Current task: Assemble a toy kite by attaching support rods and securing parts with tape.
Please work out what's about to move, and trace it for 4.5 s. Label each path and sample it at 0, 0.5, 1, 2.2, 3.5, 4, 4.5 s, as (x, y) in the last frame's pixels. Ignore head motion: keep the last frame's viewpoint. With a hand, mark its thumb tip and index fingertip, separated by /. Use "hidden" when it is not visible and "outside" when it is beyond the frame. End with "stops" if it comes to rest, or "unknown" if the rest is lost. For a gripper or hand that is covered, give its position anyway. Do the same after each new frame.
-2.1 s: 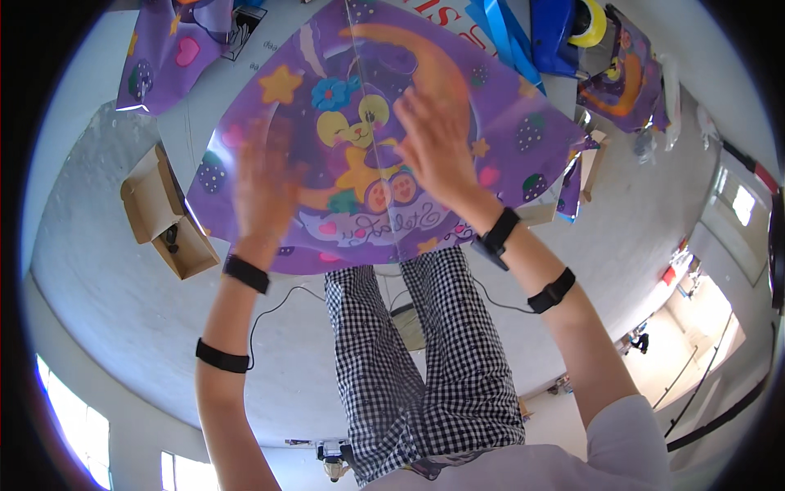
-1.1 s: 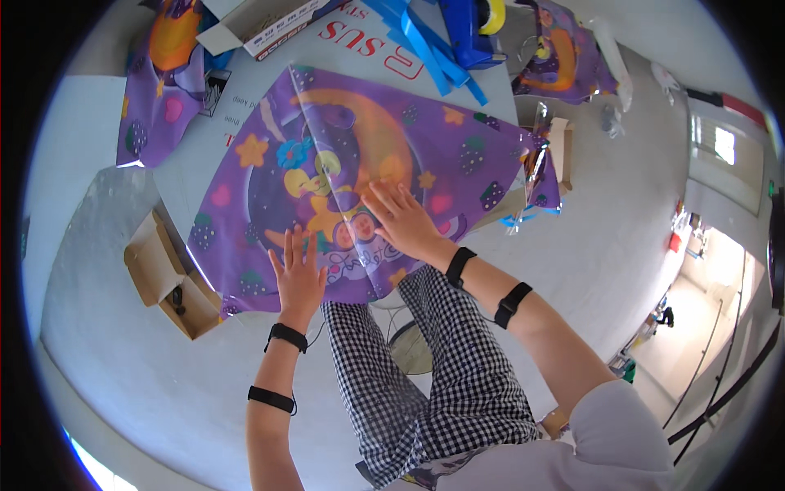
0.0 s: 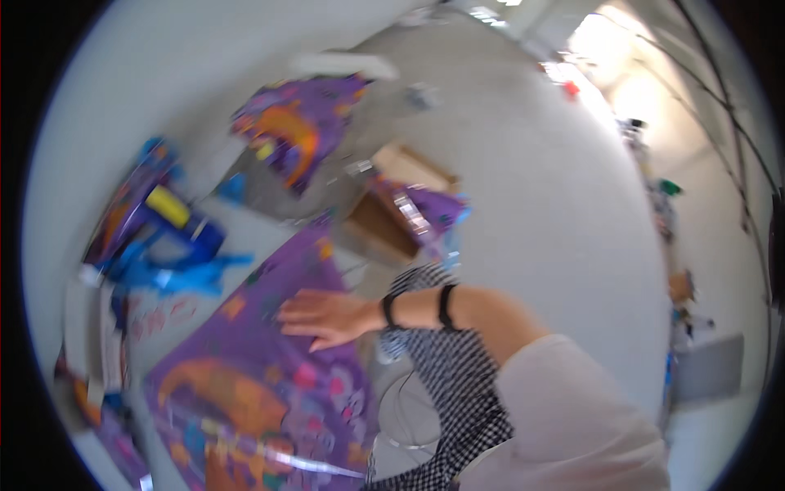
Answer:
loose purple printed kite sheet: (104, 423) (104, 423) (104, 423) hidden (96, 301) stops
thin white support rod: hidden hidden hidden hidden hidden (121, 432) outside
thin white support rod: hidden hidden hidden hidden hidden (123, 433) outside
left hand: (243, 462)/(219, 448) (185, 453)/(170, 446) (173, 431)/(161, 421) unknown
right hand: (314, 350)/(286, 327) (325, 332)/(301, 312) (327, 329)/(303, 310) unknown

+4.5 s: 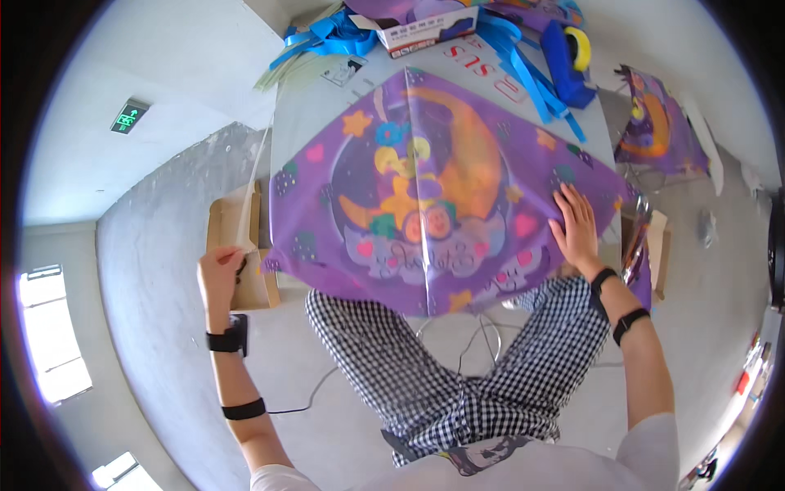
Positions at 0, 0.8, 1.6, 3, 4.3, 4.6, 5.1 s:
thin white support rod: (255, 178) (524, 211) (523, 100) (510, 246) (535, 395) (540, 390) (542, 376)
thin white support rod: (251, 182) (393, 170) stops
small white plastic connector: hidden hidden hidden (376, 292) (420, 415) (427, 405) (422, 364)
left hand: (239, 253)/(238, 252) (483, 309)/(479, 299) (417, 20)/(406, 16) (378, 301)/(399, 262) (419, 424)/(430, 411) (419, 412)/(426, 397) (418, 374)/(420, 359)
right hand: (554, 220)/(558, 193) (516, 264)/(493, 256) (543, 194)/(529, 195) (613, 293)/(605, 293) (617, 379)/(615, 378) (632, 381)/(631, 378) (634, 380)/(633, 376)

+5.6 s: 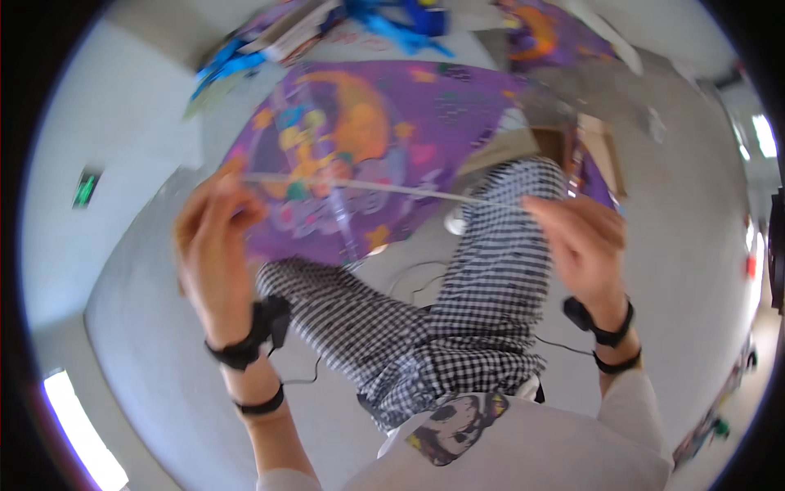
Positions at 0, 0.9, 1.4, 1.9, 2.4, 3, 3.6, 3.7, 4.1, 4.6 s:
thin white support rod: (392, 189) (362, 176) (359, 125) (394, 83) (418, 87) (432, 90) (438, 91) (437, 92) (443, 99) (447, 94)
small white plastic connector: hidden hidden hidden (450, 90) (462, 101) (466, 102) (472, 102) (468, 103) (464, 108) (467, 102)
left hand: (217, 189)/(233, 173) (284, 174)/(296, 163) (384, 137)/(391, 134) (424, 157)/(416, 134) (402, 112)/(400, 93) (394, 104)/(391, 81) stops
right hand: (541, 218)/(531, 198) (486, 217)/(489, 207) (458, 143)/(458, 130) (463, 97)/(464, 92) (477, 103)/(478, 101) (481, 104)/(482, 102) (485, 105)/(488, 102) (484, 105)/(488, 102) (534, 106)/(535, 94) (517, 116)/(518, 103)

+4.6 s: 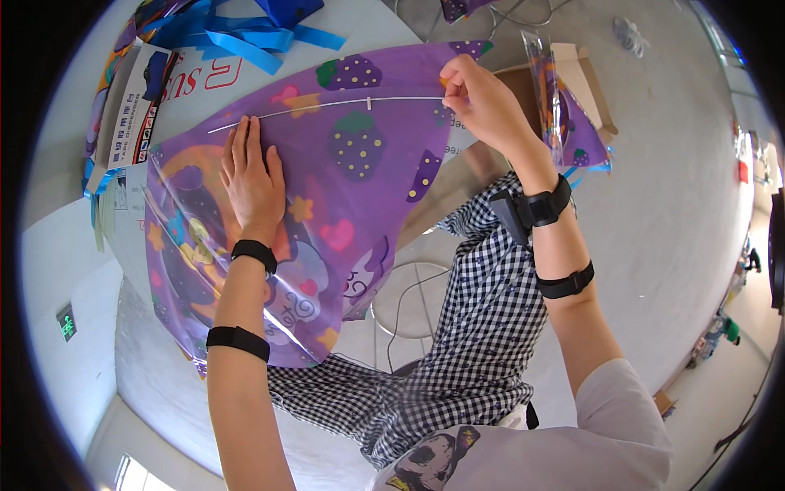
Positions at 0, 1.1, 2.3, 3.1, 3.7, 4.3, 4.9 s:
thin white support rod: (337, 103) (320, 104) (252, 162) (305, 100) stops
small white plastic connector: (369, 103) (376, 100) (334, 159) (327, 118) (324, 98) (317, 103) (325, 105)
left hand: (270, 146)/(255, 118) (275, 144)/(259, 115) (336, 164)/(346, 161) (279, 148)/(260, 140) (243, 142)/(225, 124) (236, 144)/(196, 128) (242, 145)/(225, 126)
right hand: (451, 98)/(450, 79) (383, 104)/(383, 93) (366, 165)/(351, 155) (392, 95)/(386, 94) (389, 94)/(384, 94) (387, 96)/(382, 96) (389, 91)/(387, 89)

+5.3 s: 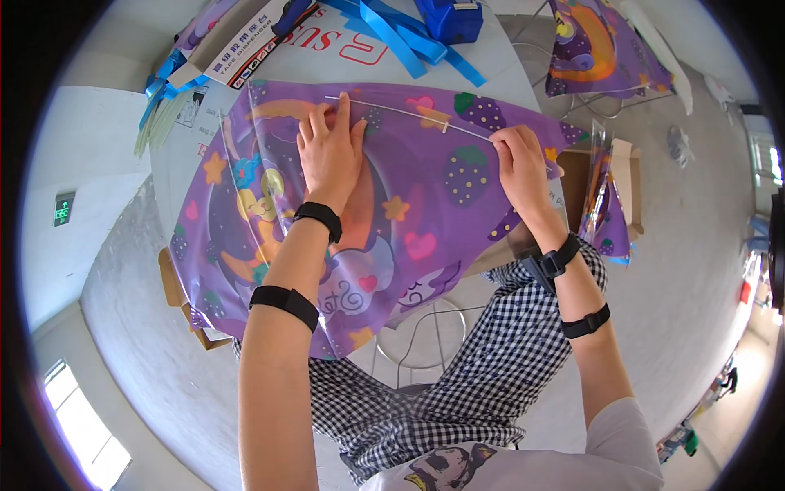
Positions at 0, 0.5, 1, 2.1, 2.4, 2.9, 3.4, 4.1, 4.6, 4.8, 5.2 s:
left hand: (359, 123)/(346, 96) (362, 124)/(351, 96) (357, 123)/(349, 96) (358, 123)/(350, 96) (355, 122)/(348, 95) (355, 124)/(348, 95) (354, 123)/(347, 95) (360, 123)/(349, 94) (359, 124)/(337, 93) (335, 123)/(315, 97) (348, 157)/(343, 121)
right hand: (502, 142)/(499, 139) (505, 143)/(504, 141) (500, 144)/(500, 142) (443, 129)/(450, 124) (442, 128)/(447, 123) (462, 134)/(457, 123) (465, 134)/(458, 122) (470, 128)/(466, 119) (484, 109)/(484, 90) (511, 33)/(505, 30) outside/(453, 1)

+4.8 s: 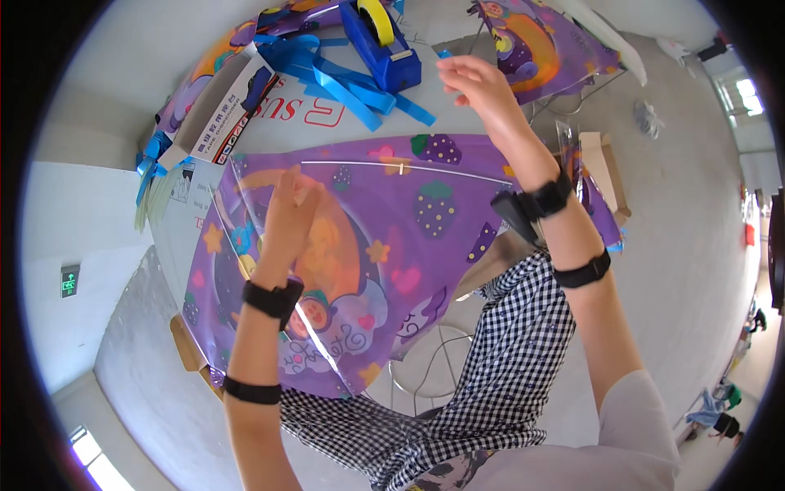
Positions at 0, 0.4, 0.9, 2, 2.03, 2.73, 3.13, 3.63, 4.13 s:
strip of clear tape: hidden hidden (401, 41) (461, 168) (461, 169) (445, 177) (397, 198) (410, 170) (414, 167)
left hand: (312, 185)/(292, 164) (326, 216)/(317, 184) (343, 218)/(333, 191) (388, 62)/(393, 78) (391, 59)/(394, 73) (285, 37)/(294, 28) (204, 173)/(210, 155) (269, 159)/(267, 158) (279, 158)/(279, 158)
right hand: (445, 71)/(441, 68) (389, 41)/(395, 48) (406, 34)/(408, 40) (519, 291)/(525, 301) (516, 291)/(521, 300) (531, 279)/(529, 283) (537, 230)/(532, 216) (527, 195)/(526, 195) (523, 187)/(525, 189)

